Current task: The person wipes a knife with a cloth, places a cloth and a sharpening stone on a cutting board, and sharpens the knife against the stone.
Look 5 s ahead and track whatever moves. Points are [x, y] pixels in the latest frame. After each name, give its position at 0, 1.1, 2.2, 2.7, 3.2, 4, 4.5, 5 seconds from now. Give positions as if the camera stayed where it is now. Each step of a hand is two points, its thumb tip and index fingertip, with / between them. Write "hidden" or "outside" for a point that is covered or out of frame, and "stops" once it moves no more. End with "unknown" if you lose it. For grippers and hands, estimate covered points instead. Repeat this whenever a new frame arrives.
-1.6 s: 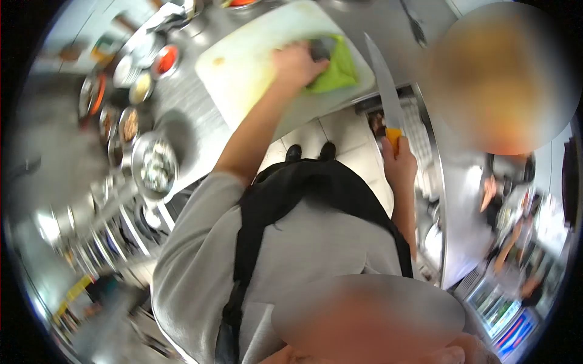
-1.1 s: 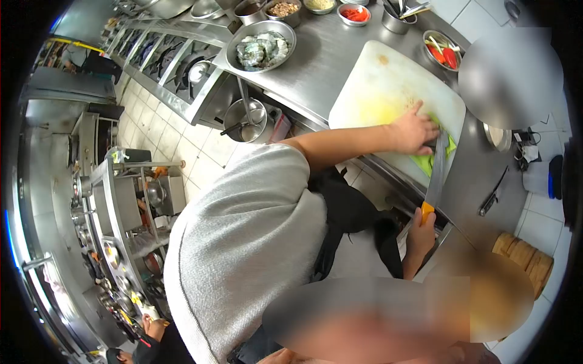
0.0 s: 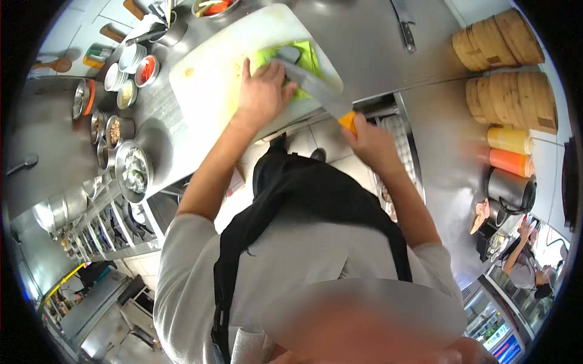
yellow-handled chef's knife: [322, 94] [330, 105] [333, 103] [324, 82] [326, 84] [332, 113] [363, 40] [327, 96]
left hand: [290, 80]/[279, 65] [302, 85]/[284, 70] [302, 86]/[284, 74] [300, 66]/[280, 57] [304, 73]/[282, 62] [309, 88]/[287, 71] [236, 2]/[241, 4] [267, 33]/[281, 50]
right hand: [341, 122]/[351, 113] [346, 137]/[359, 132] [349, 130]/[362, 124] [337, 116]/[351, 113] [341, 121]/[356, 117] [345, 137]/[359, 133] [376, 91]/[392, 90] [350, 141]/[365, 138]

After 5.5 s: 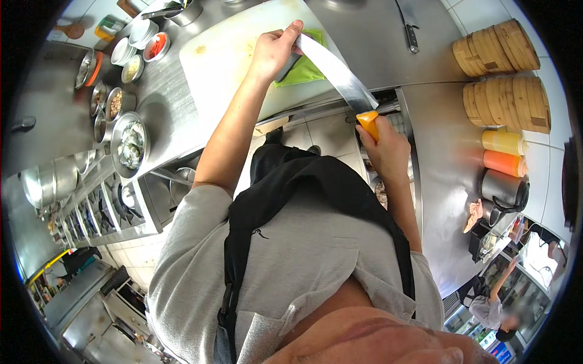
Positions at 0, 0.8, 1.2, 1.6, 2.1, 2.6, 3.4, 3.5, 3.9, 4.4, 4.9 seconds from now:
yellow-handled chef's knife: [344, 81] [347, 71] [346, 67] [354, 73] [333, 82] [336, 91] [338, 85] [338, 89] [338, 88] [329, 60] [323, 51]
left hand: [300, 23]/[301, 43] [288, 17]/[316, 15] [286, 15]/[309, 11] [264, 10]/[272, 9] [283, 38]/[277, 25] [323, 77]/[310, 56] [322, 64]/[313, 45] [319, 70]/[311, 52] [314, 67]/[308, 51] [312, 45]/[303, 36] [307, 41]/[298, 30]
right hand: [360, 129]/[375, 126] [355, 124]/[371, 120] [355, 120]/[371, 117] [360, 110]/[366, 109] [357, 109]/[355, 103] [358, 112]/[360, 93] [358, 106]/[362, 90] [358, 111]/[361, 94] [358, 107]/[360, 89] [350, 84]/[351, 68] [343, 80]/[345, 66]

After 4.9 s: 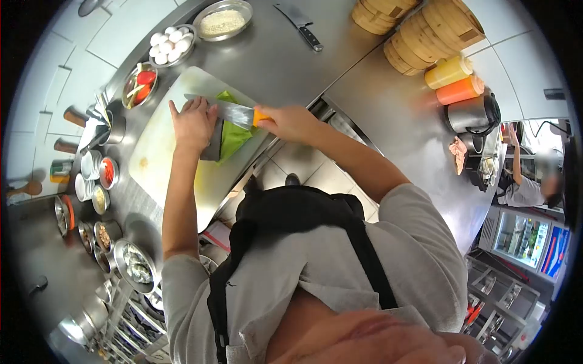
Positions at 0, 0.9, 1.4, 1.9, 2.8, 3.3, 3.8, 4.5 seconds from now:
yellow-handled chef's knife: [235, 114] [259, 140] [268, 69] [264, 125] [266, 128] [239, 87] [231, 110] [233, 112]
left hand: [217, 113]/[206, 106] [234, 129]/[216, 119] [130, 123]/[120, 113] [235, 135]/[217, 123] [242, 128]/[223, 120] [167, 96]/[149, 90] [156, 112]/[174, 112] [150, 120]/[170, 109]
right hand: [265, 131]/[261, 114] [282, 151]/[278, 130] [284, 105]/[287, 87] [298, 160]/[296, 138] [299, 166]/[296, 142] [272, 133]/[268, 110] [278, 146]/[267, 126] [279, 152]/[271, 130]

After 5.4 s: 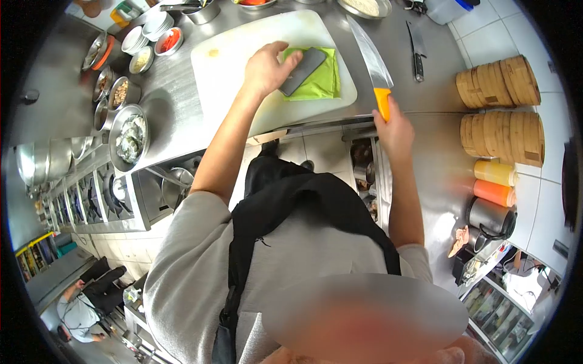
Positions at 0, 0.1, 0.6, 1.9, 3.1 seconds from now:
gray sharpening stone: [302, 72] [302, 71] [298, 67] [455, 34] [464, 18]
black-handled knife: [415, 49] [415, 49] [415, 49] [415, 49] [463, 40]
left hand: [296, 50]/[286, 48] [298, 73]/[280, 62] [290, 88]/[275, 84] [305, 58]/[287, 46] [304, 64]/[288, 46]
right hand: [375, 112]/[390, 96] [376, 106]/[389, 93] [332, 74]/[340, 73] [455, 40]/[454, 44] [473, 44]/[477, 48]

